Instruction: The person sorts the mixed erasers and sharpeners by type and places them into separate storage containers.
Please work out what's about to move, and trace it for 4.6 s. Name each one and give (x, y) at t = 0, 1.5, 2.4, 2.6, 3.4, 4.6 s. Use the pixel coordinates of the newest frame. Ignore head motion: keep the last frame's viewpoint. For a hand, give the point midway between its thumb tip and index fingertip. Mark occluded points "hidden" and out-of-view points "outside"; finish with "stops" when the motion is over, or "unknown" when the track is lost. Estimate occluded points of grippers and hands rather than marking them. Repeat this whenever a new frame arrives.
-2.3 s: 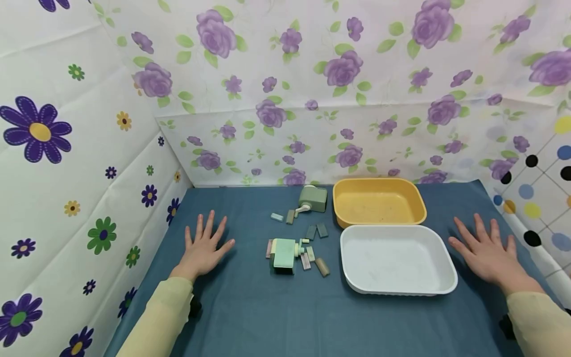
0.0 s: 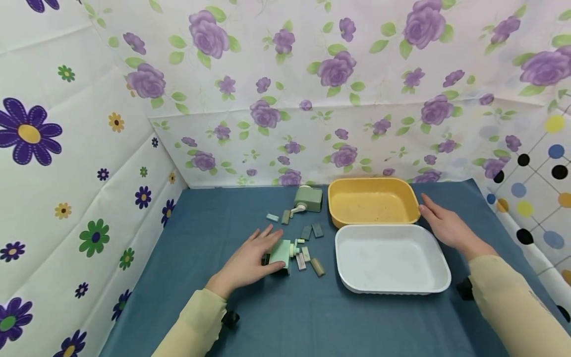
mint green pencil sharpener: (280, 255) (281, 256) (281, 256) (281, 254) (289, 234) (326, 210)
left hand: (281, 245) (284, 254) (285, 254) (284, 252) (292, 232) (327, 211)

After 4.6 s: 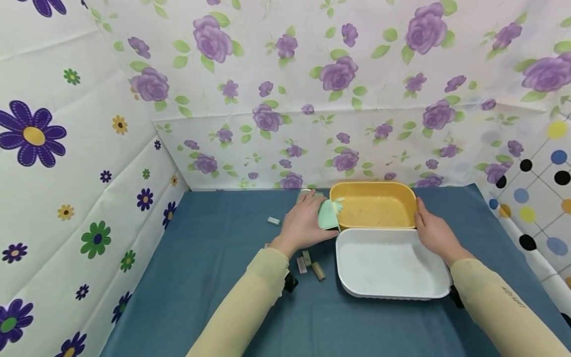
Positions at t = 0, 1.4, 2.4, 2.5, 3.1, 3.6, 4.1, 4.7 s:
mint green pencil sharpener: (327, 214) (360, 206) (384, 206) (384, 206) (388, 206) (394, 208) (396, 212) (399, 216)
left hand: (328, 215) (356, 208) (377, 208) (377, 209) (380, 208) (387, 210) stops

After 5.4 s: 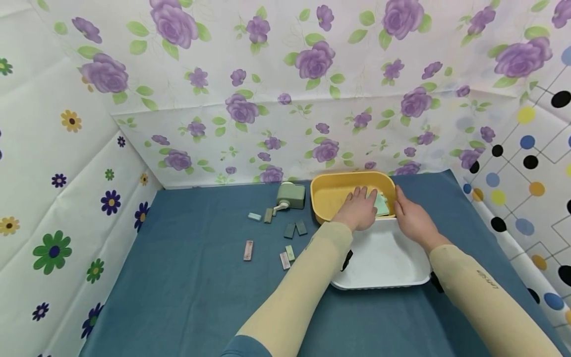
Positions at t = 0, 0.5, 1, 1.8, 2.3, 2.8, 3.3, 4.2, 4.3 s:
left hand: (371, 198) (370, 198) (365, 194) (348, 188) (332, 187) (311, 189) (295, 189) (286, 191) (286, 191)

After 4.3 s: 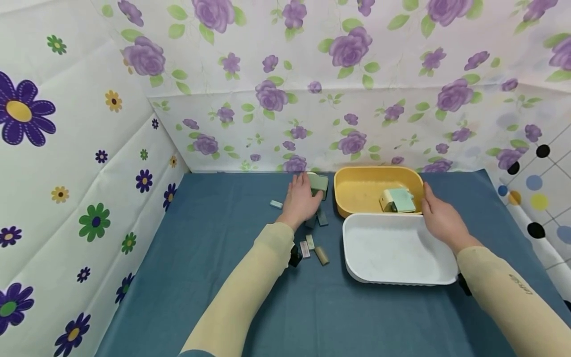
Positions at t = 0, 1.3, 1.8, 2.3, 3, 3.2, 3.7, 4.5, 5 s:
dark green pencil sharpener: (317, 184) (320, 182) (319, 184) (319, 184) (319, 184) (319, 184) (314, 177) (317, 171) (334, 176)
left hand: (309, 181) (315, 177) (314, 181) (314, 182) (313, 183) (313, 182) (310, 177) (315, 171) (330, 174)

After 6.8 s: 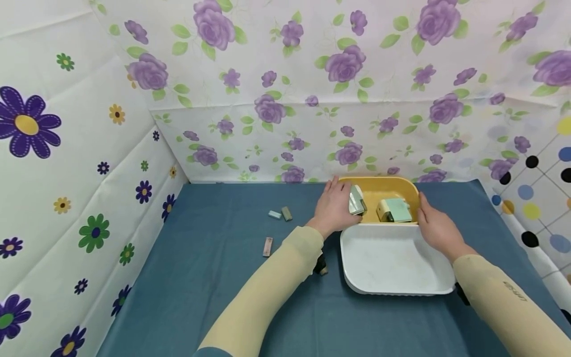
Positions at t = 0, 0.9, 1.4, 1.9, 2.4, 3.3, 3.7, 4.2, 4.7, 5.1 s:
dark green pencil sharpener: (355, 200) (363, 201) (372, 201) (367, 205) (368, 210) (361, 210) stops
left hand: (351, 199) (360, 202) (369, 202) (365, 203) (366, 206) (328, 211) (299, 224) (271, 239) stops
right hand: (412, 199) (412, 199) (411, 199) (412, 199) (412, 200) (411, 197) (415, 205) (427, 229) (430, 238) (431, 236)

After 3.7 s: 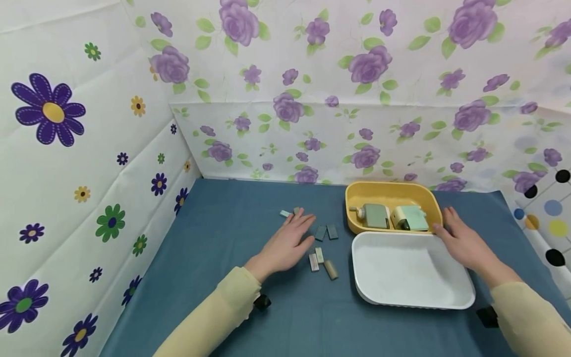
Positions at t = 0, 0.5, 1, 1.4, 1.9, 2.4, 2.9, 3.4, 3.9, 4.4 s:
pink eraser: (278, 247) (278, 247) (278, 247) (278, 247) (278, 247) (278, 247) (280, 248) (279, 246) (284, 244) (294, 242)
left hand: (311, 226) (282, 239) (276, 244) (280, 242) (282, 244) (282, 244) (281, 245) (281, 249) (286, 242) (295, 240)
right hand: (433, 214) (444, 240) (446, 249) (448, 247) (448, 248) stops

